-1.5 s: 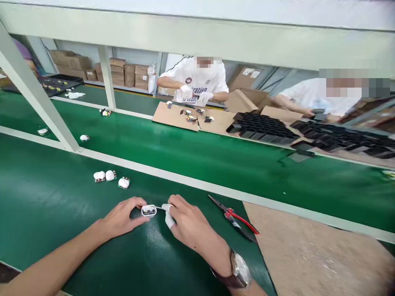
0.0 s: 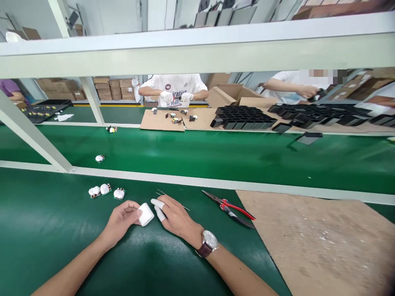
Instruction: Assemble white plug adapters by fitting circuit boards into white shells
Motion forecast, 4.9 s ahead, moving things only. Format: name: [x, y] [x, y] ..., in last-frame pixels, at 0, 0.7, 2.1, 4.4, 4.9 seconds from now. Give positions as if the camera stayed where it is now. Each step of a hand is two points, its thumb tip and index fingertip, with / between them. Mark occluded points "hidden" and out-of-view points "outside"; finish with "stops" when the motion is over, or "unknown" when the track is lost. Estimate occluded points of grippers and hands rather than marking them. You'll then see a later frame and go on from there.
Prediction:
white adapter shell: [145, 215] [146, 202] [151, 162] hidden hidden
white-capped circuit board: [34, 161] [34, 161] [91, 163] [116, 191] [116, 191]
left hand: [141, 210]/[142, 210] [140, 198]/[139, 197] [99, 162]/[96, 157] outside outside
right hand: [159, 208]/[149, 200] [154, 212]/[151, 211] [157, 209]/[148, 207] unknown

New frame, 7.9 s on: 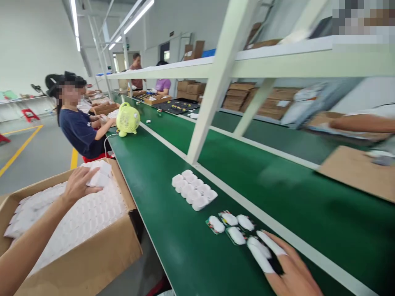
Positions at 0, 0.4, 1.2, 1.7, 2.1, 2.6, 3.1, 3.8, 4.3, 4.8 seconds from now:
white adapter shell: hidden hidden [186, 216] outside outside [304, 291] outside outside outside outside
batch of white shells: [97, 173] [173, 205] [176, 196] stops
white-capped circuit board: [258, 247] [266, 249] [265, 251] outside outside outside outside outside outside outside
left hand: [102, 185]/[100, 169] [169, 232]/[183, 208] [184, 224]/[185, 224] outside outside outside/[337, 292] outside/[345, 290] outside outside unknown
right hand: [260, 249]/[258, 236] [267, 251]/[264, 236] [250, 248]/[258, 249] outside outside outside outside outside outside outside

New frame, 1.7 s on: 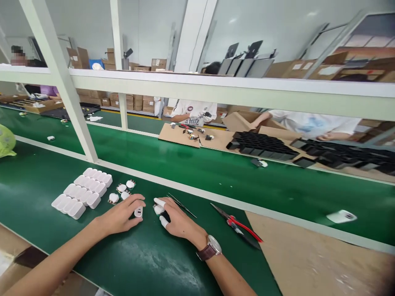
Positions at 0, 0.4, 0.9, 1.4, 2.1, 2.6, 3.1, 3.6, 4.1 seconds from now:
white adapter shell: [138, 212] [146, 206] [145, 202] [148, 203] [149, 206] stops
left hand: [140, 216]/[146, 207] [149, 214]/[153, 195] [149, 212]/[151, 193] [148, 211]/[150, 190] [149, 212]/[153, 192] [150, 214]/[153, 195] unknown
right hand: [164, 215]/[153, 200] [164, 216]/[158, 201] [162, 212]/[160, 202] [165, 207]/[162, 196] [167, 214]/[160, 212] [162, 218]/[159, 214] [162, 213]/[159, 206] [165, 212]/[158, 196] [163, 214]/[156, 199]

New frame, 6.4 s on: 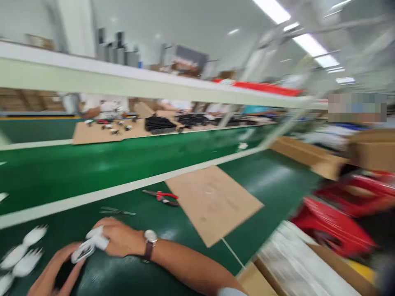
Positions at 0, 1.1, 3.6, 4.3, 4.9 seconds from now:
white adapter shell: [83, 252] [53, 259] [136, 177] stops
white-capped circuit board: hidden [22, 195] [95, 215] [29, 264] [78, 227]
left hand: [87, 245]/[85, 234] [65, 246]/[70, 240] [101, 214]/[105, 201] [8, 287]/[12, 252] outside
right hand: [88, 245]/[84, 244] [91, 241]/[80, 242] [125, 210]/[123, 206] [32, 280]/[17, 244] [88, 235]/[80, 214]

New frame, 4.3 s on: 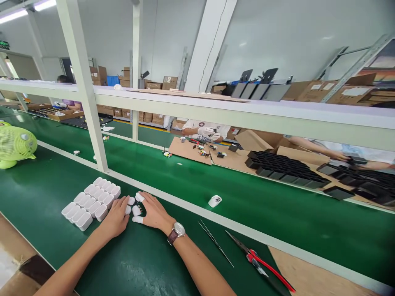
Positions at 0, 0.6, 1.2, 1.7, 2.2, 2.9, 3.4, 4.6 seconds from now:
metal tweezers: [216, 243] [216, 243] [216, 243] [216, 243] [216, 243] [216, 243] [216, 243] [177, 227]
white adapter shell: hidden [95, 208] [156, 222] [161, 226] [161, 227] [161, 228] [166, 234] [165, 233]
white-capped circuit board: [136, 210] [163, 213] [171, 227] [175, 221] [168, 229] [167, 231] [169, 232] hidden
left hand: [126, 213]/[132, 198] [105, 217]/[101, 212] [156, 230]/[155, 229] [161, 236]/[162, 211] [161, 235]/[165, 211] [163, 237]/[167, 214] [163, 245]/[166, 217] [162, 239]/[164, 221]
right hand: [135, 221]/[136, 196] [168, 224]/[168, 205] [172, 238]/[170, 217] [181, 228]/[177, 216] [178, 240]/[170, 232] [177, 242]/[168, 234] [169, 243]/[164, 232] [188, 238]/[185, 244]

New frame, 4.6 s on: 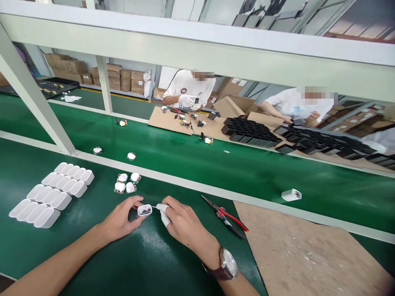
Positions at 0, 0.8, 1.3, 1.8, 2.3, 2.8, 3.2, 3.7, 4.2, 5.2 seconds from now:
metal tweezers: [155, 207] [155, 209] [152, 213] [151, 213] [151, 214] [154, 210] [167, 202] [185, 209] stops
white-capped circuit board: [131, 155] [131, 155] [131, 155] [131, 155] [131, 155] [131, 155] [131, 155] [175, 172] [154, 180] [157, 179]
white-capped circuit board: [98, 150] [98, 150] [98, 150] [98, 150] [98, 150] [98, 150] [98, 150] [98, 150] [142, 181] [148, 180]
left hand: [142, 216]/[143, 199] [143, 219]/[145, 203] [143, 221]/[146, 203] [143, 221]/[146, 201] [143, 221]/[146, 201] [143, 220]/[147, 207] [144, 220]/[151, 214] [147, 225]/[152, 215] [147, 225]/[149, 207] [145, 219]/[147, 219]
right hand: [167, 211]/[164, 217] [167, 216]/[161, 223] [162, 217]/[159, 224] [160, 218]/[158, 224] [161, 220]/[159, 226] [166, 216]/[161, 218] [174, 203]/[172, 202] [177, 171]/[173, 168] [150, 178]/[147, 175] [160, 204]/[150, 198]

